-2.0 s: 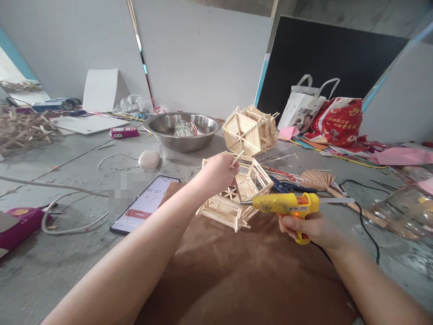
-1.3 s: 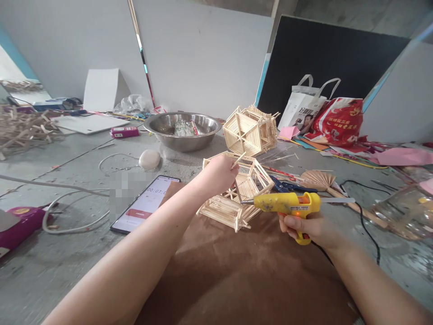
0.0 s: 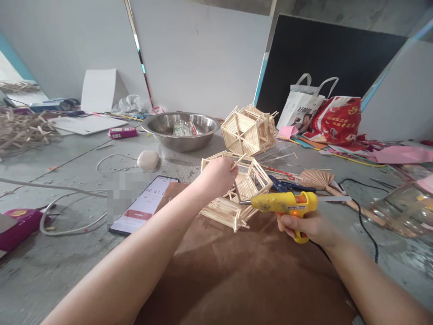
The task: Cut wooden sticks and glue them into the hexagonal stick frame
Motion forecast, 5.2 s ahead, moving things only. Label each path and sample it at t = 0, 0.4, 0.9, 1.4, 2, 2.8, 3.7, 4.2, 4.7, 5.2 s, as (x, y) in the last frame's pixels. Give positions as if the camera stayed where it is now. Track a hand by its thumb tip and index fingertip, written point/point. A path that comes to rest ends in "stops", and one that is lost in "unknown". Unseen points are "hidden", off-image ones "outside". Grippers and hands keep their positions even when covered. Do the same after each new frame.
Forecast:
yellow hot glue gun: (288, 205) (289, 205) (288, 205) (289, 204) (289, 203) (305, 186) (296, 204) (295, 205) (302, 185) (297, 188)
short wooden stick: (239, 160) (239, 160) (239, 160) (239, 162) (225, 145) (216, 138) (223, 176) (223, 176) (165, 138) (176, 218)
left hand: (236, 171)/(235, 180) (235, 171)/(235, 180) (235, 170)/(236, 179) (236, 170)/(233, 182) (224, 154)/(219, 166) (226, 147)/(209, 158) (229, 179)/(213, 191) (229, 178)/(211, 191) (183, 139)/(184, 158) (193, 217)/(198, 227)
right hand: (280, 219)/(280, 223) (279, 219)/(281, 225) (280, 219)/(280, 223) (281, 217)/(280, 222) (281, 217)/(278, 217) (298, 193)/(291, 195) (290, 216)/(285, 219) (290, 217)/(285, 221) (299, 189)/(292, 191) (298, 189)/(287, 195)

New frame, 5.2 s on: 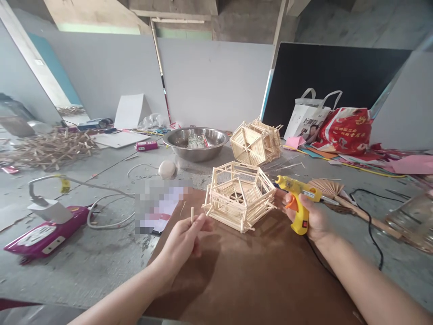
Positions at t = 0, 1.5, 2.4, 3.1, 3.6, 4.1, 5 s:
yellow hot glue gun: (298, 193) (300, 201) (293, 209) stops
short wooden stick: (192, 216) hidden (243, 177) (241, 174) (244, 166) stops
right hand: (299, 195)/(290, 200) (304, 211)/(291, 217) (291, 218)/(287, 225) (289, 219)/(290, 228) (288, 219)/(290, 226) (288, 220)/(287, 226) (287, 220)/(292, 231)

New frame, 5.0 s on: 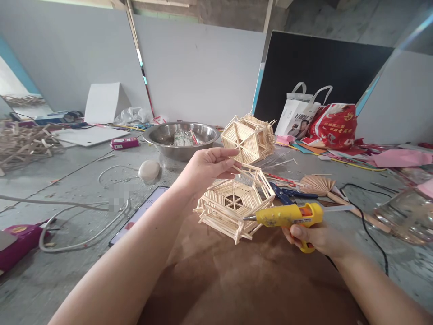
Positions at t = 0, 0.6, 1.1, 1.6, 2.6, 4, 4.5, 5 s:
short wooden stick: (242, 169) (234, 182) (239, 188) (239, 190) (240, 192) (240, 193) (240, 193) hidden
left hand: (238, 162)/(239, 154) (238, 166)/(240, 165) (242, 175)/(244, 175) (243, 175)/(244, 176) (244, 177)/(246, 179) stops
right hand: (289, 229)/(293, 240) (295, 226)/(295, 238) (300, 224)/(297, 238) (300, 225)/(296, 237) (294, 226)/(291, 239) (287, 225)/(284, 234) stops

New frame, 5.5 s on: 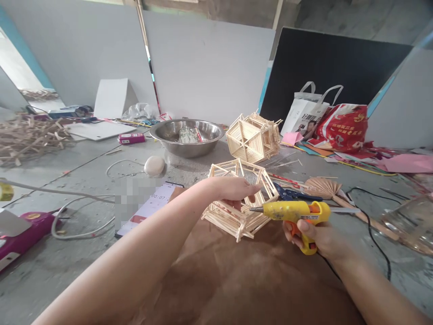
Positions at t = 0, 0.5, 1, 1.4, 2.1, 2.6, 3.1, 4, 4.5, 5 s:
yellow hot glue gun: (299, 213) (306, 212) (306, 212) (309, 221) (306, 236) (306, 236) (307, 231) (302, 227) stops
right hand: (297, 224)/(291, 235) (304, 221)/(293, 233) (304, 221)/(293, 231) (298, 233)/(297, 236) (288, 249)/(304, 250) (289, 249)/(308, 251) (291, 242)/(310, 247) (290, 239)/(304, 246) stops

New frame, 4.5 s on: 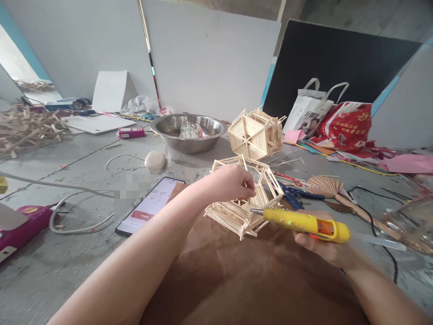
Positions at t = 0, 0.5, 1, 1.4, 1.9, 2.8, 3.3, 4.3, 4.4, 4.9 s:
yellow hot glue gun: (306, 225) (306, 225) (305, 235) (309, 231) (311, 222) (306, 222) stops
right hand: (294, 238)/(308, 244) (294, 238)/(308, 245) (292, 250)/(301, 248) (296, 244)/(306, 245) (301, 235)/(307, 240) (298, 238)/(293, 239) (300, 238)/(289, 237) stops

